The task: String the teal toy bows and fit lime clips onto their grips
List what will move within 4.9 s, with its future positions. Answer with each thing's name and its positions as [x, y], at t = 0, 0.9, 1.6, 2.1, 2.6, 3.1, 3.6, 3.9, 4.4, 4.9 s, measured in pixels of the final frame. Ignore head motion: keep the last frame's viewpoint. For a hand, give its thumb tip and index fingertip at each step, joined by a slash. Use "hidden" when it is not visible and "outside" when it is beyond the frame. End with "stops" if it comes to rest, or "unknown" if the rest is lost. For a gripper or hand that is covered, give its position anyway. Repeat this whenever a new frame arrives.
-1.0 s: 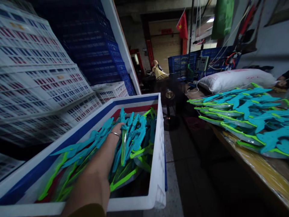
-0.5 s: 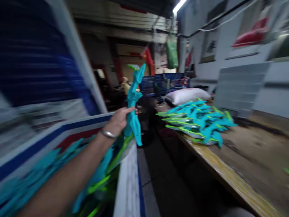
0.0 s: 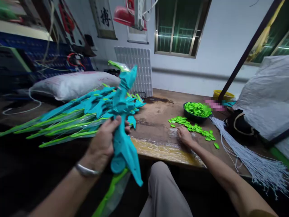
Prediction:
teal toy bow with lime tips: hidden [121, 164] [118, 171] [128, 164] [108, 161] [117, 163] [124, 173] [125, 174] [126, 177] [129, 191]
small lime clip: hidden [120, 166] [124, 170] [133, 166] hidden hidden hidden hidden hidden hidden
small lime clip: hidden hidden hidden hidden hidden [153, 140] [124, 174] [123, 178] [125, 179] hidden
right hand: [176, 132]/[176, 129] [127, 164]/[123, 166] [126, 168]/[125, 163] [137, 163]/[138, 156] [183, 125]/[185, 123] [155, 139]/[154, 136] [127, 168]/[121, 177] [126, 171]/[119, 180] [124, 177]/[123, 177] [124, 200]/[129, 196]

